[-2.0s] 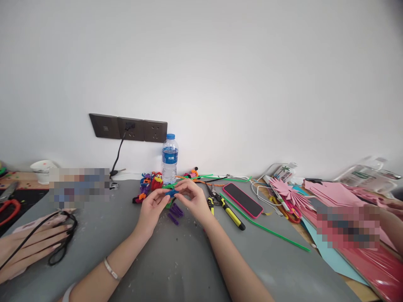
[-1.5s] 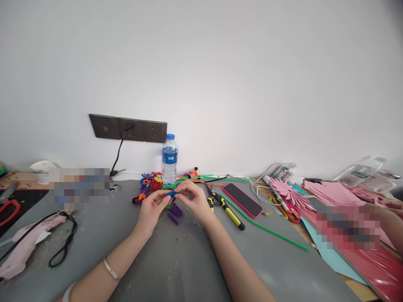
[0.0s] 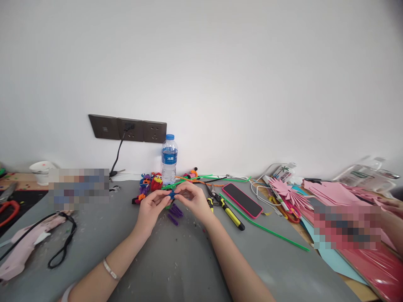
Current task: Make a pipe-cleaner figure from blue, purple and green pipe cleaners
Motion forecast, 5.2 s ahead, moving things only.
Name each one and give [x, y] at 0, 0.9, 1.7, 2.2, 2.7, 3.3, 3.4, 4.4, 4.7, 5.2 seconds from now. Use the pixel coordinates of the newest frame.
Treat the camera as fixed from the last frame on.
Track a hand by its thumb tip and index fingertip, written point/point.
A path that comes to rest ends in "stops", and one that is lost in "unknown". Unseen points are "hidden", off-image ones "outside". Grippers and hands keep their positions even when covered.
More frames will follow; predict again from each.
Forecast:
left hand: [170, 197]/[169, 195] [170, 196]/[169, 194] [171, 197]/[169, 195] [170, 197]/[168, 193] [170, 196]/[170, 194] [171, 197]/[171, 197] [171, 197]/[171, 197] [171, 199]/[170, 205] [172, 198]/[169, 206] [172, 198]/[171, 199]

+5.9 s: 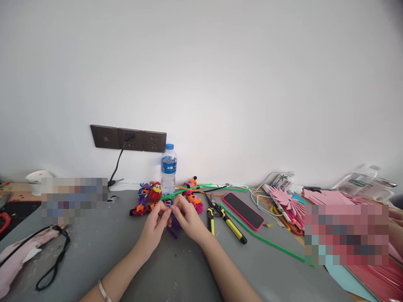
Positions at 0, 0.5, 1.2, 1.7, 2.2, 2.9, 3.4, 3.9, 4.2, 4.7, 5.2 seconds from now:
blue pipe-cleaner piece: [171, 207] [171, 206] [170, 207] [170, 209] [168, 209] [174, 217] [169, 215] [173, 218] [172, 217] [169, 213] [168, 212]
left hand: [171, 209]/[167, 219] [171, 207]/[171, 210] [172, 211]/[175, 212] [174, 212]/[171, 208] [172, 212]/[171, 205] [175, 214]/[173, 211] [172, 211]/[169, 210] [177, 218]/[172, 215] [175, 215]/[170, 215] [171, 209]/[170, 207] [171, 209]/[171, 207]
right hand: [172, 207]/[175, 212] [173, 206]/[175, 210] [172, 205]/[174, 210] [176, 204]/[172, 204] [172, 206]/[171, 204] [172, 206]/[170, 209] [171, 209]/[165, 206] [171, 209]/[164, 207] [172, 209]/[164, 204] stops

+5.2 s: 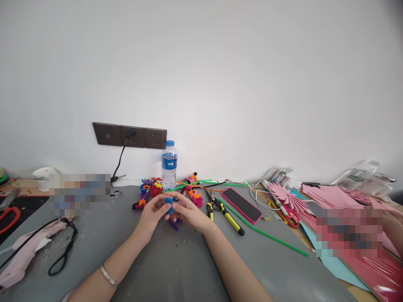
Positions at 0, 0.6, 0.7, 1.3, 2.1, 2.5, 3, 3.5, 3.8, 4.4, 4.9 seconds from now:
left hand: [172, 202]/[172, 201] [171, 202]/[171, 200] [171, 202]/[171, 201] [171, 202]/[172, 201] [175, 207]/[174, 201] [172, 202]/[170, 199] [173, 203]/[169, 206] [173, 203]/[169, 207] [173, 204]/[168, 209] [171, 203]/[169, 198] [172, 203]/[171, 199]
right hand: [173, 205]/[164, 197] [173, 206]/[164, 197] [173, 207]/[165, 198] [172, 205]/[164, 197] [176, 199]/[168, 195] [174, 198]/[173, 197] [175, 199]/[177, 200] [175, 199]/[177, 201] [175, 199]/[178, 202] [172, 201]/[176, 200] [175, 196]/[176, 202]

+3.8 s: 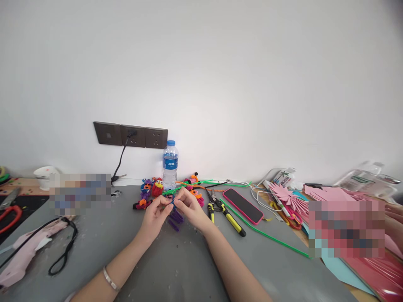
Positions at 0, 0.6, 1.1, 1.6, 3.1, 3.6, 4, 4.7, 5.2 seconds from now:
blue pipe-cleaner piece: [173, 201] [172, 199] [173, 202] [174, 203] [169, 200] [169, 200] [168, 202] [191, 241] [190, 236]
left hand: [173, 204]/[169, 209] [172, 203]/[170, 199] [172, 204]/[172, 199] [174, 204]/[173, 201] [170, 201]/[169, 196] [171, 202]/[167, 200] [172, 204]/[164, 208] [195, 253]/[194, 241] [193, 242]/[192, 236]
right hand: [176, 199]/[179, 202] [173, 201]/[177, 200] [176, 196]/[177, 203] [175, 199]/[178, 202] [176, 198]/[174, 198] [189, 186]/[186, 187] [226, 180]/[228, 179] [211, 184]/[206, 183] [203, 190]/[196, 190]

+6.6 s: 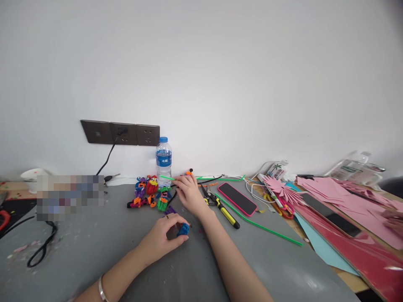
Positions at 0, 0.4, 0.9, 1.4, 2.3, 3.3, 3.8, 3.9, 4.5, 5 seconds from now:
blue pipe-cleaner piece: [184, 230] [173, 211] [181, 226] [175, 219] stops
green pipe cleaner: [184, 180] [221, 167] [227, 181] [207, 185] [176, 223] [171, 223] [170, 223] [168, 219] [168, 226] [188, 193]
left hand: [186, 235]/[188, 228] [175, 211]/[179, 205] [184, 228]/[183, 218] [173, 208]/[174, 200] [163, 199]/[166, 199] [165, 200]/[172, 199] [164, 199]/[167, 211] [163, 199]/[167, 210] [175, 210]/[174, 225] [176, 217]/[169, 232]
right hand: [179, 189]/[170, 183] [220, 172]/[223, 160] [236, 171]/[240, 166] [216, 176]/[210, 190] [170, 192]/[173, 211] [166, 208]/[176, 221] [164, 205]/[178, 220] [172, 193]/[180, 215] [168, 197]/[167, 205] [199, 173]/[195, 178]

